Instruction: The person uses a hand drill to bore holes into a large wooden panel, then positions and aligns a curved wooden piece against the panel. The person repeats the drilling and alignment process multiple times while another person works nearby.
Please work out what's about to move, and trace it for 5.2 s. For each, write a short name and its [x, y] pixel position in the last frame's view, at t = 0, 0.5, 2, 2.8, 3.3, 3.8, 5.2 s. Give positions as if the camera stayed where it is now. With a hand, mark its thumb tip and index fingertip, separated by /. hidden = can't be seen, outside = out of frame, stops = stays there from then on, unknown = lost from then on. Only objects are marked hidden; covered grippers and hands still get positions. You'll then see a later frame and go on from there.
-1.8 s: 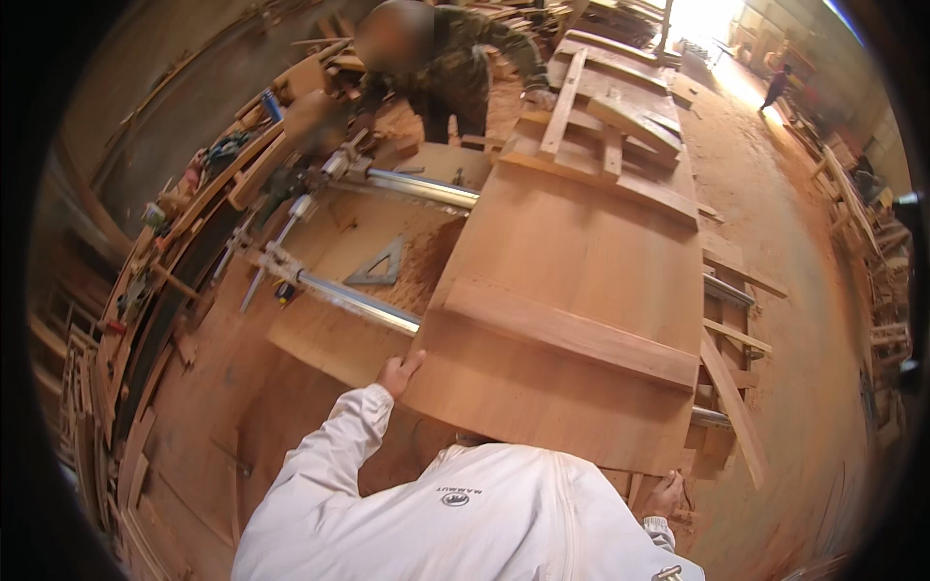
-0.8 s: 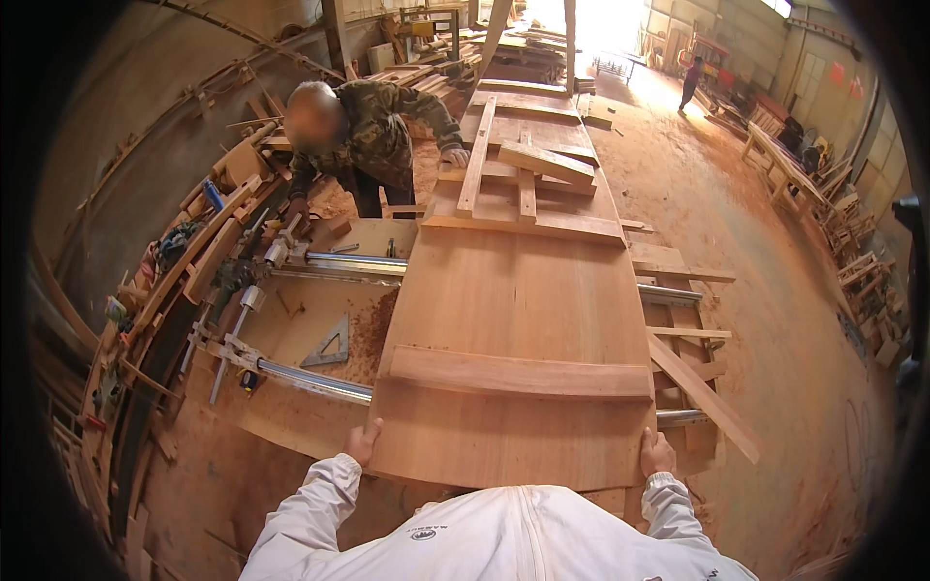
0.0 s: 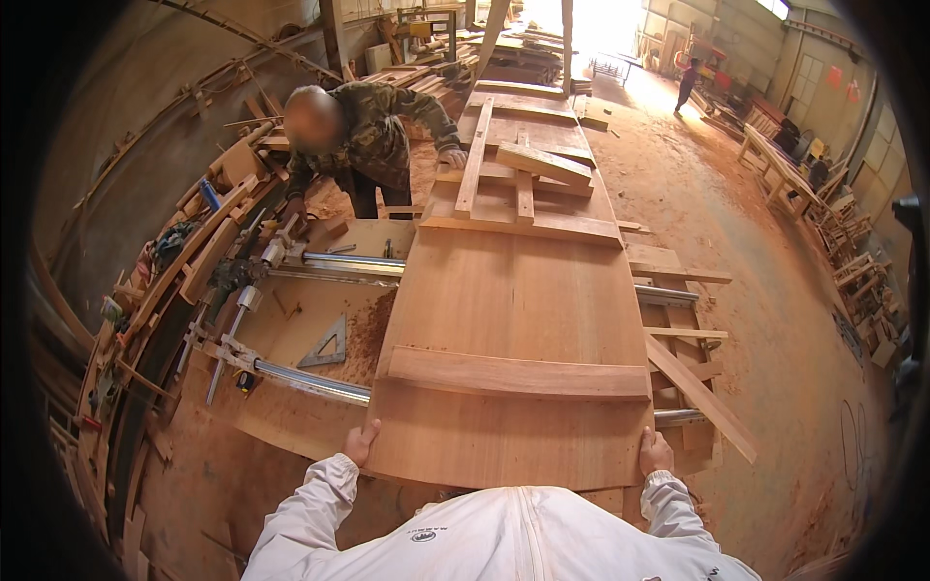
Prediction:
large wooden panel with cross battens: [519, 276] [521, 276] [530, 274] [516, 278] [527, 280] [539, 285] [525, 275]
left hand: [376, 421]/[380, 433] [377, 421]/[381, 435] [349, 410]/[370, 414] [365, 409]/[376, 417] [367, 399]/[381, 406] [359, 401]/[375, 410] [364, 407]/[378, 414]

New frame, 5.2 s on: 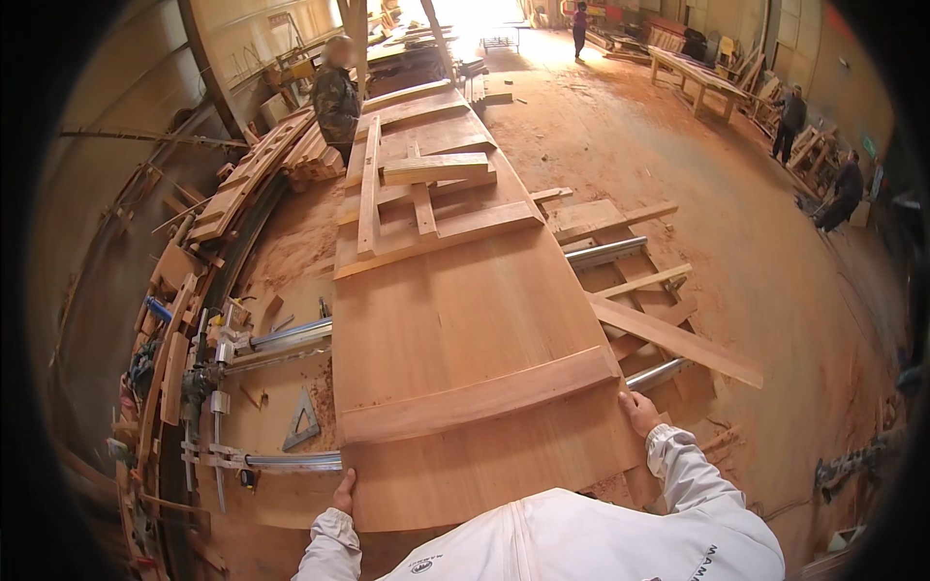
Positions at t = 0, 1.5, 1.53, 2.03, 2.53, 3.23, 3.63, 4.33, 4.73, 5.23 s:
left hand: [350, 470]/[367, 470] [352, 471]/[371, 469] [351, 472]/[370, 470] [347, 464]/[365, 459] [354, 466]/[372, 467] [356, 468]/[374, 469] [355, 467]/[372, 467] [357, 467]/[376, 467] [356, 463]/[376, 462] [346, 515]/[354, 514]
right hand: [621, 395]/[621, 400] [628, 390]/[613, 396] [627, 391]/[611, 397] [625, 384]/[610, 391] [635, 384]/[623, 390] [637, 384]/[628, 391] [640, 381]/[631, 384] [635, 382]/[622, 389] [643, 372]/[635, 385] [647, 349]/[650, 356]

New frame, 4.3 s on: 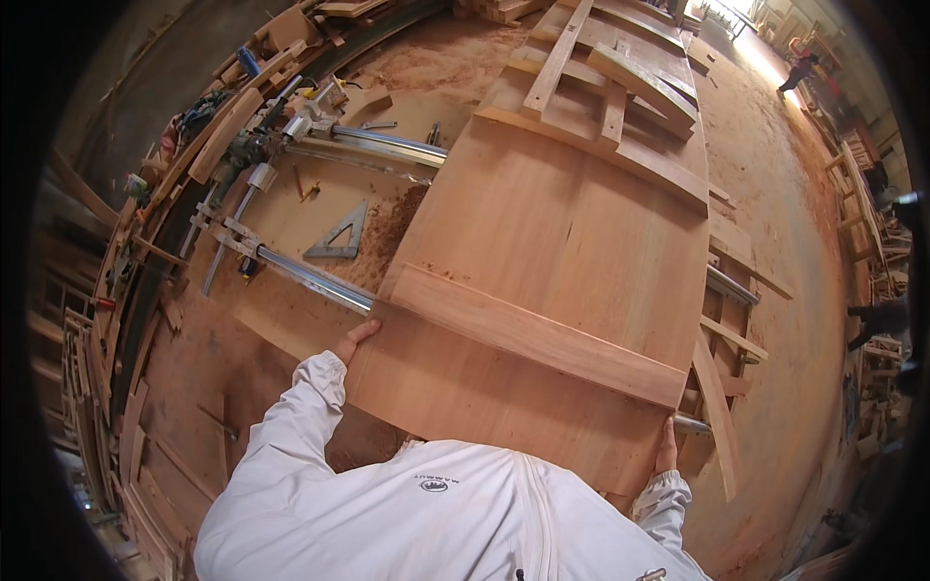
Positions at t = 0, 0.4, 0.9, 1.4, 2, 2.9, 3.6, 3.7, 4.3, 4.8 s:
large wooden panel with cross battens: [578, 203] [574, 210] [568, 214] [576, 204] [503, 199] [548, 198] [557, 217] [559, 220] [561, 225] [562, 197]
long steel drill bit: [360, 163] [360, 163] [360, 163] [360, 163] [360, 163] [366, 175] [376, 189] [378, 190] [380, 184] [377, 177]
left hand: [375, 321]/[393, 329] [376, 316]/[396, 323] [331, 359]/[338, 361] [343, 403]/[348, 404] [365, 310]/[367, 305] [334, 157]/[346, 162] [326, 162]/[344, 164] [329, 164]/[348, 166] [336, 162]/[353, 167] [353, 164]/[372, 170]
right hand: [671, 417]/[653, 411] [679, 412]/[661, 413] [697, 396]/[690, 400] [677, 398]/[695, 386] [477, 290]/[490, 283] [458, 305]/[471, 311] [447, 304]/[466, 316] [446, 305]/[465, 317] [447, 303]/[464, 319] [454, 305]/[471, 320]

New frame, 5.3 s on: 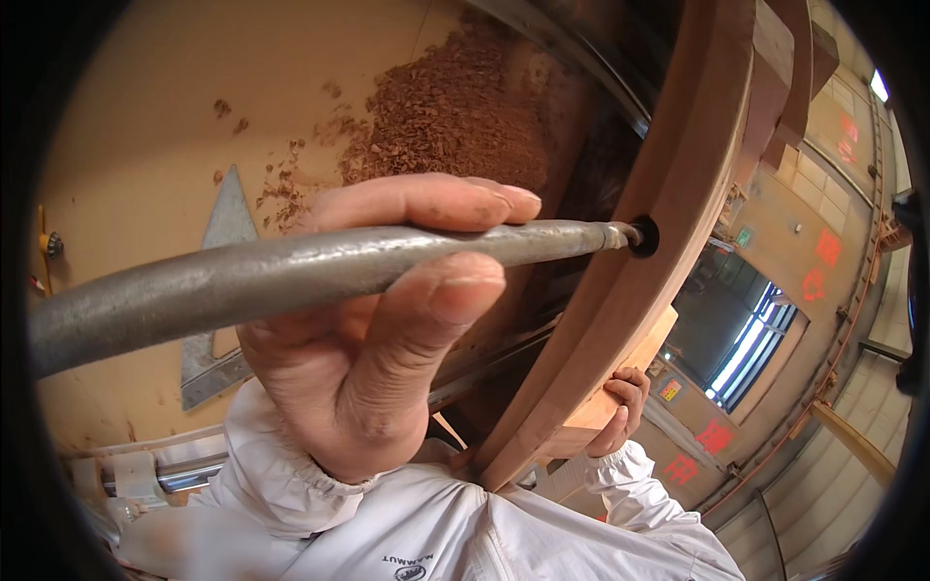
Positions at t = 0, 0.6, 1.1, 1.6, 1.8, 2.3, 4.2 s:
large wooden panel with cross battens: [690, 167] [698, 162] [703, 171] [702, 177] [703, 181] [701, 180] [714, 200]
long steel drill bit: [363, 259] [376, 302] [440, 308] [468, 341] [468, 340] [491, 279] [537, 346]
left hand: [475, 290]/[466, 201] [531, 335]/[453, 128] [406, 374]/[395, 193] [506, 338]/[484, 244] [501, 340]/[475, 240] [397, 415]/[378, 241] [498, 366]/[458, 280]

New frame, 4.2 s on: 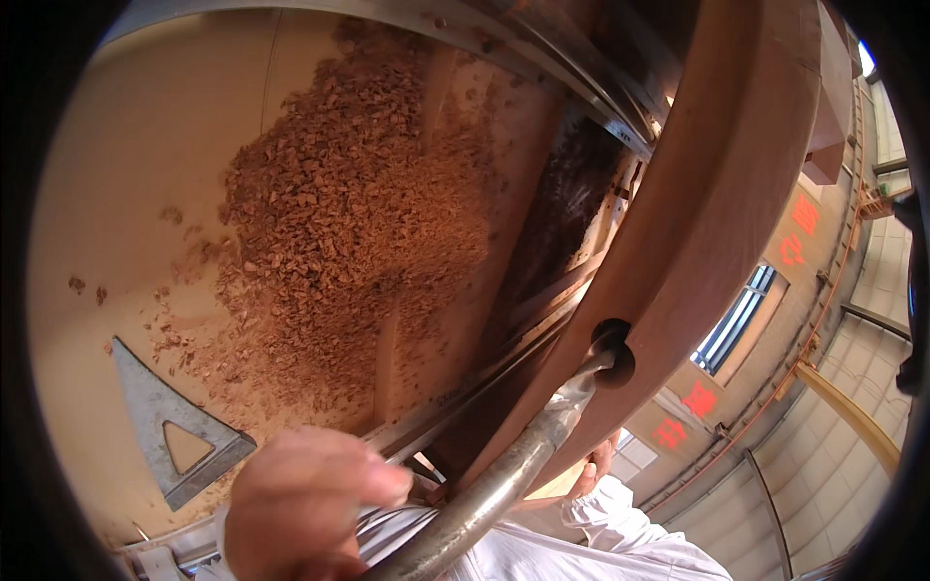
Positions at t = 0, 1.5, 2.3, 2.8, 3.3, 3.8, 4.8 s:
large wooden panel with cross battens: [705, 218] [702, 228] [692, 216] [681, 217] [674, 206] [671, 196] [677, 215]
long steel drill bit: [472, 508] [425, 536] [447, 538] [432, 526] [407, 545] [339, 568] outside
right hand: [585, 464]/[575, 441] [582, 467]/[574, 441] [583, 463]/[574, 439] [581, 464]/[573, 438] [584, 462]/[574, 437] [582, 457]/[572, 432] [575, 411]/[569, 393]

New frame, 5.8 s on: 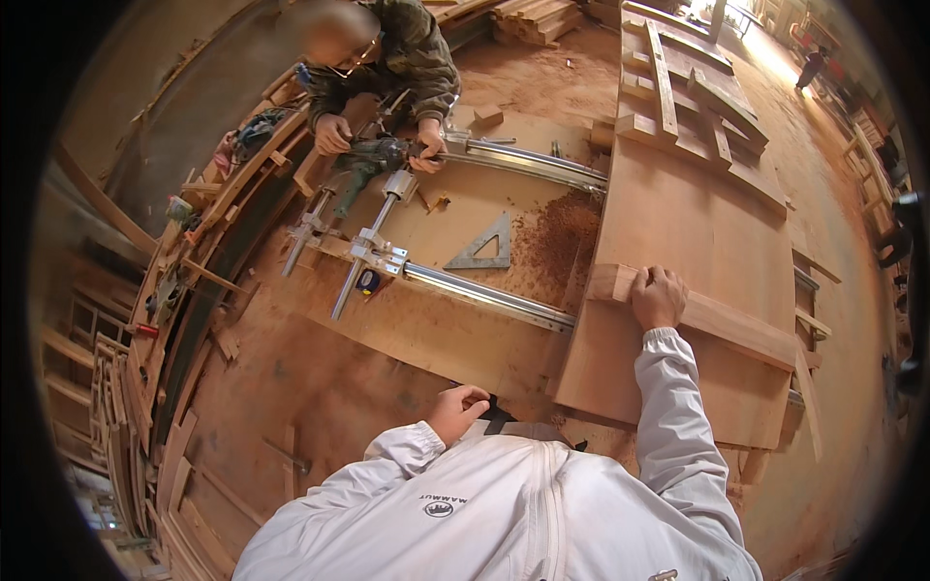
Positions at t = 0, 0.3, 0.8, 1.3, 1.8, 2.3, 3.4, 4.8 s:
left hand: [484, 403]/[484, 397] [496, 334]/[499, 331] [527, 265]/[528, 264] [521, 292]/[520, 292] [521, 294]/[520, 295] [509, 186]/[512, 180] [564, 272]/[550, 279] [517, 298]/[507, 294]
right hand: [645, 269]/[650, 274] [665, 273]/[663, 286] [673, 290]/[670, 304] [679, 299]/[674, 312] [679, 300]/[672, 311] [675, 294]/[669, 307] stops

